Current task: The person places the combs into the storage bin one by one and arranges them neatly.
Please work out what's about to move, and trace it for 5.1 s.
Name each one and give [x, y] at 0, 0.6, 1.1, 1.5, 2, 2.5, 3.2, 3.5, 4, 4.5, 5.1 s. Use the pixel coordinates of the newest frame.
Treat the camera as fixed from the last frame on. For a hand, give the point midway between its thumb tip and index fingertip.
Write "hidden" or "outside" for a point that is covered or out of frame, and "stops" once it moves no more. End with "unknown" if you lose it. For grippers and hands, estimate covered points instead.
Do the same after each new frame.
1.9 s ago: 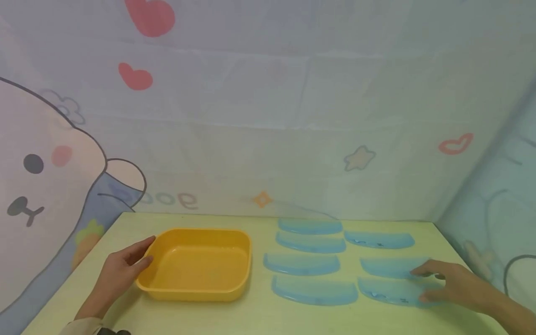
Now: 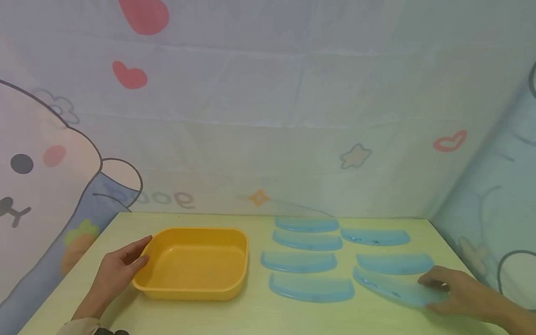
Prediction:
translucent blue comb: [398, 288] [376, 268] [334, 250] [301, 245] [268, 242] [233, 252] [203, 260] [198, 266] [197, 273] [196, 277] [196, 280]
right hand: [412, 286] [382, 268] [340, 251] [311, 245] [282, 242] [253, 250] [226, 255] [222, 259] [217, 264] [214, 267] [215, 275]

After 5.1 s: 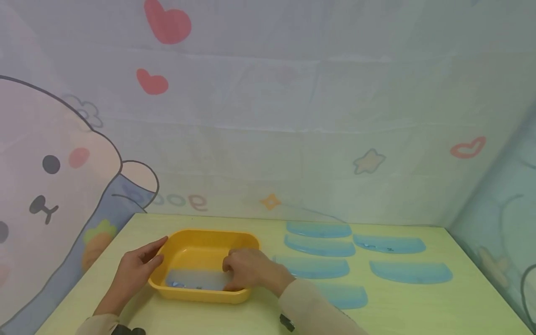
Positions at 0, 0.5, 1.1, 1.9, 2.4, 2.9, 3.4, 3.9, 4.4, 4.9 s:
right hand: [226, 276] [226, 276] [231, 260] [286, 245] [326, 246] [367, 251] [398, 258] [421, 266] [421, 271] [421, 275]

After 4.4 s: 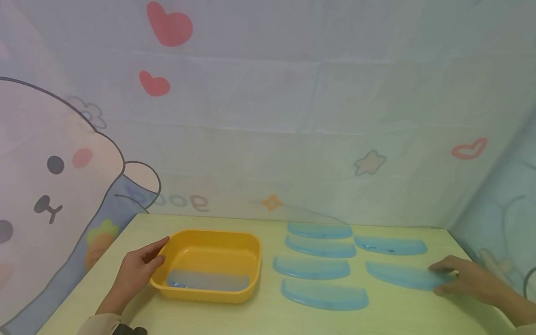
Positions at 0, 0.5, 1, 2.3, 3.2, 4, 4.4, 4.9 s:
translucent blue comb: [407, 276] [405, 277] [403, 276] [371, 253] [301, 243] [247, 251] [227, 258] [217, 263]
right hand: [423, 272] [423, 277] [422, 277] [379, 259] [314, 246] [270, 251] [253, 255] [242, 259]

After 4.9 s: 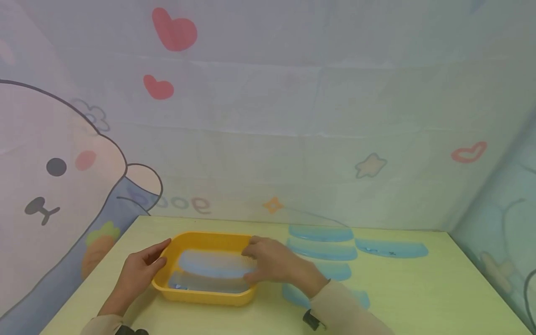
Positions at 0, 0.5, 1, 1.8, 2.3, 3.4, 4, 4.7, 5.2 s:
translucent blue comb: [219, 265] [213, 275] [209, 280] stops
right hand: [243, 262] [240, 271] [236, 275] [234, 279] [234, 279] [233, 270] [248, 255] [287, 248] [325, 243]

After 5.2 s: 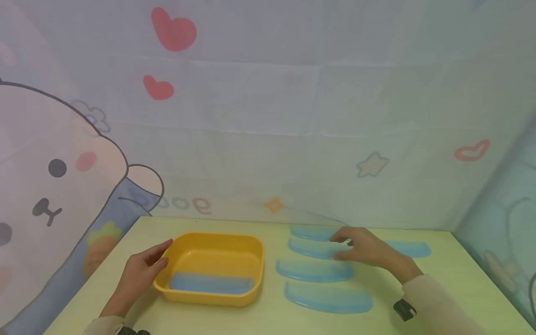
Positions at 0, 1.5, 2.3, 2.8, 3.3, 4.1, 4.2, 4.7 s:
translucent blue comb: [399, 248] [399, 248] [397, 258] [398, 260] [399, 258] [387, 246] [382, 244] [356, 240]
right hand: [326, 243] [399, 245] [413, 256] [413, 262] [413, 260] [398, 252] [392, 251] [365, 245]

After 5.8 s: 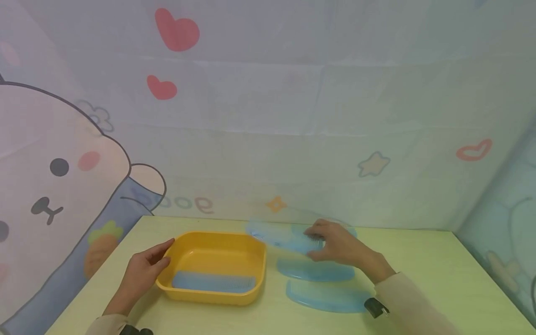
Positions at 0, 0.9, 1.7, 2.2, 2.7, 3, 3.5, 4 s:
translucent blue comb: [285, 238] [241, 249] [219, 263] [215, 273] [213, 277] stops
right hand: [301, 240] [265, 248] [246, 258] [249, 267] [246, 272] [246, 273] [243, 277] [243, 277]

